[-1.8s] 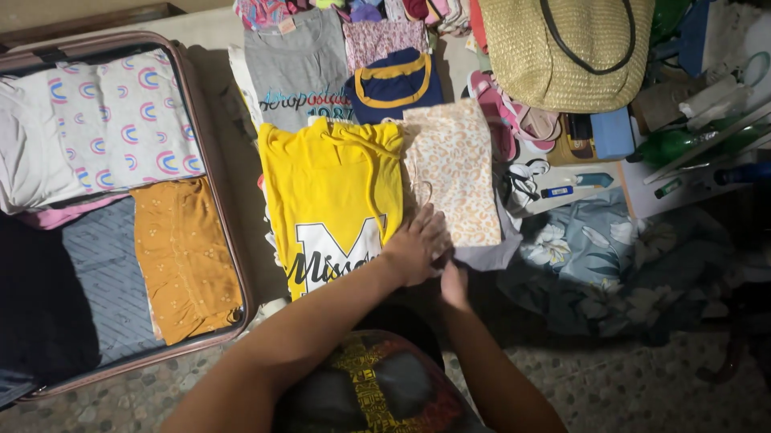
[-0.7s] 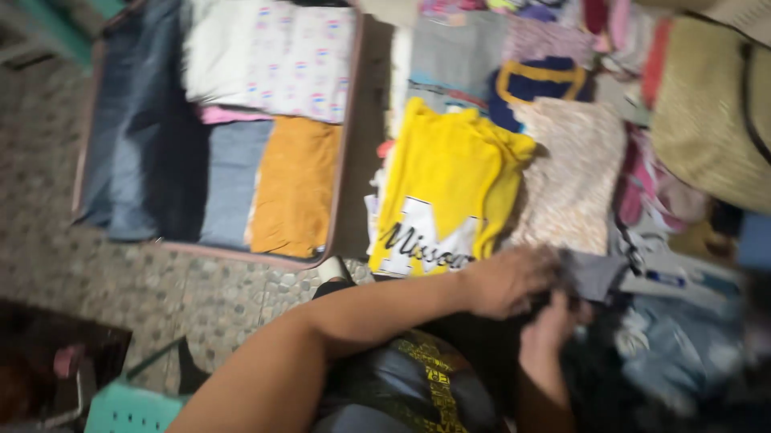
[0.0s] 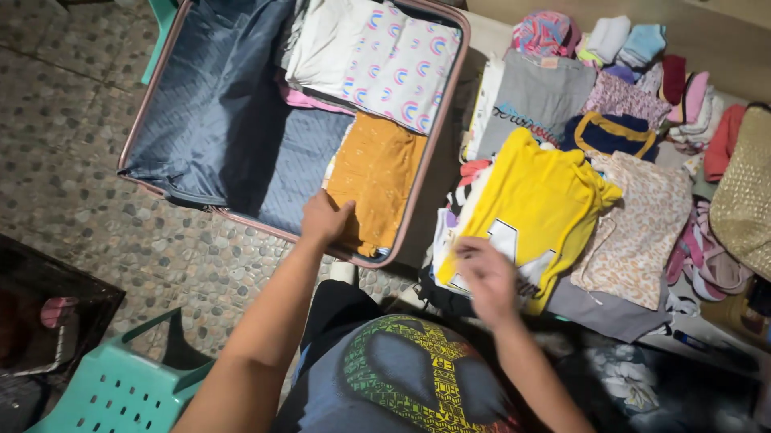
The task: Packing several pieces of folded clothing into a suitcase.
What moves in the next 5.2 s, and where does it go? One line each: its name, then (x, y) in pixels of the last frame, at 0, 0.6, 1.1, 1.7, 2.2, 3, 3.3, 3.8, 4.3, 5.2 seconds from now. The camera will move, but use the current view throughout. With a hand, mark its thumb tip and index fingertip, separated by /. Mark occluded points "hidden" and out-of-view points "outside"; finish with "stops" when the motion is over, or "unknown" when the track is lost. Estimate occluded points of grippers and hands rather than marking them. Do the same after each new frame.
mustard orange garment: (373, 183) (379, 190) (414, 227) (627, 280) (641, 251) (623, 239) stops
blue striped garment with white lace trim: hidden (369, 186) (369, 186) (369, 186) (369, 186) (369, 186) (375, 184) (365, 185) (396, 162) (413, 203)
left hand: (351, 203)/(328, 194) (359, 212)/(369, 192) (364, 253)/(390, 207) (593, 312)/(586, 238) (602, 313)/(611, 267) (344, 206)/(319, 200) (350, 199)/(329, 192) (337, 184)/(343, 177) (406, 238)/(415, 196) (379, 225)/(387, 209)
right hand: (461, 265)/(461, 246) (385, 216)/(403, 202) (442, 231)/(430, 205) (662, 305)/(663, 275) (638, 281)/(670, 271) (630, 272)/(660, 268) (609, 261)/(628, 251) (456, 242)/(463, 223) (452, 212)/(417, 190) (449, 218)/(451, 186)

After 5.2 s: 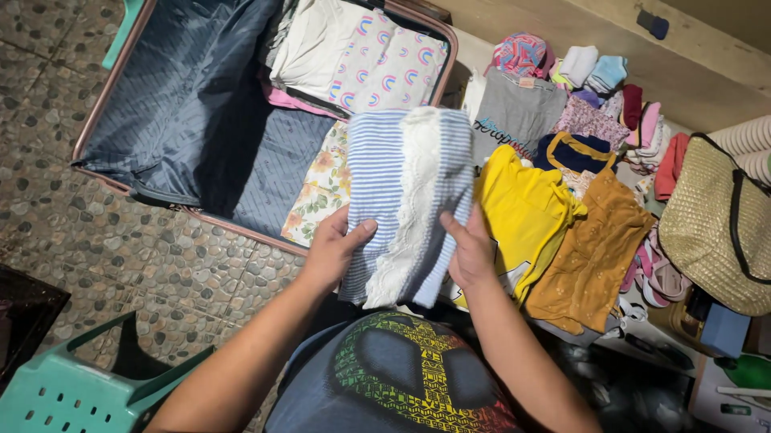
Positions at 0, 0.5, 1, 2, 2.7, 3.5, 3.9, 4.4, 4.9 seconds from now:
blue striped garment with white lace trim: (407, 204) (403, 201) (413, 219) (390, 211) (405, 223) (370, 195) (356, 190) (366, 153) (347, 169)
left hand: (375, 225)/(383, 210) (356, 210)/(367, 197) (324, 200)/(342, 184) (303, 166)/(314, 171) (336, 211)/(353, 201) (335, 200)/(339, 163) (339, 188)/(340, 175) (350, 194)/(356, 171) (316, 160)/(339, 161)
right hand: (443, 222)/(444, 190) (460, 215)/(455, 211) (512, 220)/(482, 189) (473, 232)/(455, 192) (467, 199)/(447, 177) (421, 186)/(428, 166) (359, 192)/(359, 175) (328, 226)/(385, 160) (406, 186)/(396, 178)

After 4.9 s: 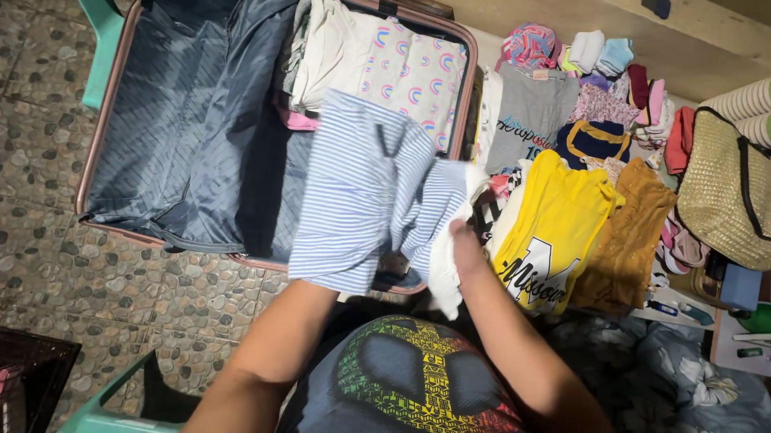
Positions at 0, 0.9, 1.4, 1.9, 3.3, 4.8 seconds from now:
blue striped garment with white lace trim: (379, 198) (418, 226) (414, 220) (445, 231) (487, 230) (465, 221)
left hand: (344, 191)/(364, 187) (349, 187)/(362, 167) (334, 211)/(333, 179) (404, 237)/(412, 221) (395, 225)/(411, 196) (447, 255)/(449, 225)
right hand: (448, 214)/(433, 203) (513, 233)/(498, 200) (510, 233)/(535, 182) (494, 241)/(505, 217) (571, 233)/(566, 213) (527, 214)/(524, 198)

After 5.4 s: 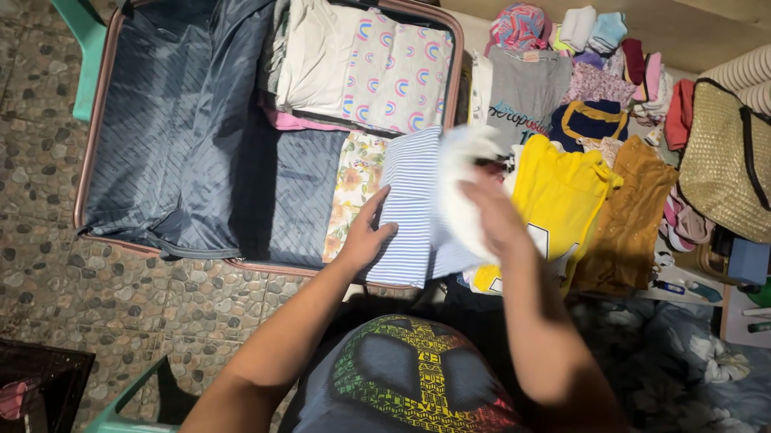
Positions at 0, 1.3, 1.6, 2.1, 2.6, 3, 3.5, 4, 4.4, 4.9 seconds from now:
blue striped garment with white lace trim: (428, 207) (396, 226) (382, 223) (362, 209) (544, 229) (721, 236) (648, 217) (627, 224) stops
floral print garment: (357, 192) (357, 192) (357, 192) (357, 192) (357, 192) (357, 192) (357, 192) (365, 206) (370, 210) (341, 215)
left hand: (396, 229)/(385, 189) (369, 214)/(346, 195) (363, 213)/(347, 193) (350, 212)/(357, 202) (522, 253)/(522, 239) (730, 277)/(689, 196) (624, 270)/(625, 248) (343, 231)/(312, 229) (339, 214)/(338, 210) (294, 224)/(300, 204)
right hand: (463, 185)/(456, 166) (449, 229)/(458, 220) (414, 231)/(435, 202) (410, 217)/(410, 204) (557, 282)/(568, 248) (715, 253)/(731, 227) (602, 245)/(622, 216) (602, 252)/(625, 226) (633, 248)/(653, 236) (407, 197)/(365, 209)

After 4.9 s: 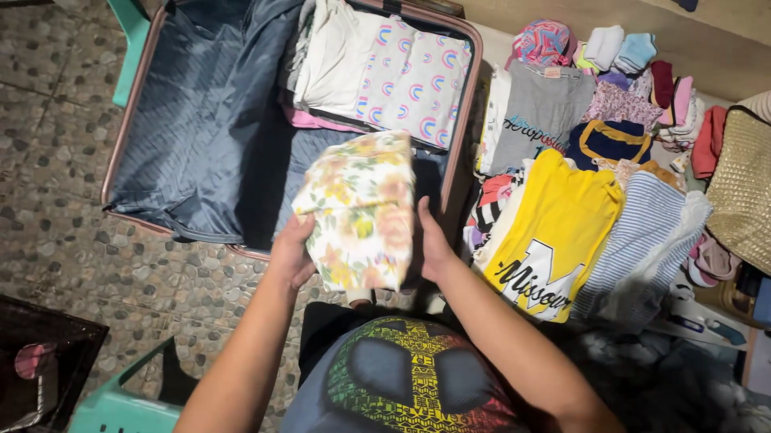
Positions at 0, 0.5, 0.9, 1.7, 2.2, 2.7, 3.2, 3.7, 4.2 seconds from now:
floral print garment: (359, 210) (361, 209) (438, 206) (516, 283) (728, 346) (764, 309) (727, 257) (682, 259) (682, 259)
left hand: (313, 215)/(320, 197) (339, 218)/(335, 198) (465, 312)/(484, 267) (466, 286)/(464, 270) (686, 384)/(690, 348) (752, 320)/(729, 264) (695, 317)/(700, 272) (448, 206)/(448, 200) (393, 126)/(388, 133)
right hand: (424, 198)/(382, 207) (384, 220)/(377, 223) (467, 210)/(429, 191) (646, 293)/(575, 254) (758, 357)/outside outside (646, 263)/(675, 235) (682, 271)/(712, 248) (635, 260)/(659, 248)

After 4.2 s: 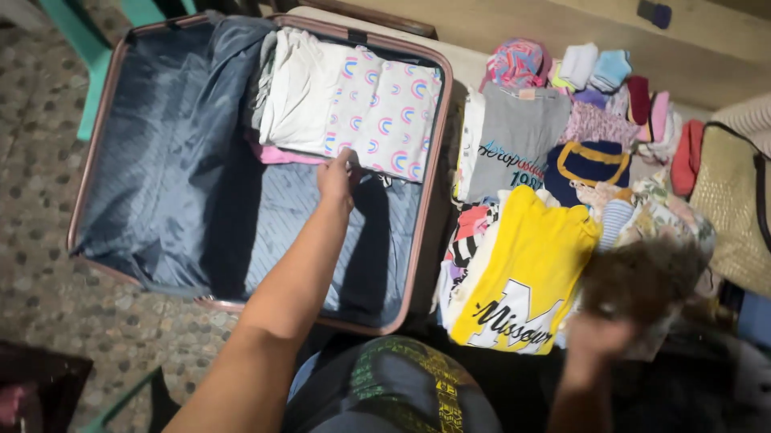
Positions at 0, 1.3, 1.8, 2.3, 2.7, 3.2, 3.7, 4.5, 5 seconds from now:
rainbow print garment: (381, 113) (387, 115) (375, 195) (436, 251) (597, 275) (581, 263) (563, 254) stops
white garment with brown patch: (299, 94) (299, 94) (299, 94) (299, 94) (299, 94) (299, 94) (299, 94) (299, 94) (321, 96)
left hand: (346, 149)/(343, 155) (357, 134)/(349, 124) (347, 208)/(347, 177) (394, 259)/(402, 253) (551, 279)/(546, 233) (526, 301)/(542, 262) (387, 199)/(373, 182) (315, 124)/(311, 136) (323, 118)/(313, 129)
right hand: (590, 281)/(613, 267) (389, 200)/(394, 184) (450, 175)/(400, 167) (468, 281)/(458, 245) (630, 287)/(686, 256) (549, 285)/(584, 252) (531, 286)/(562, 257) (510, 297)/(533, 267) (509, 294)/(534, 266)

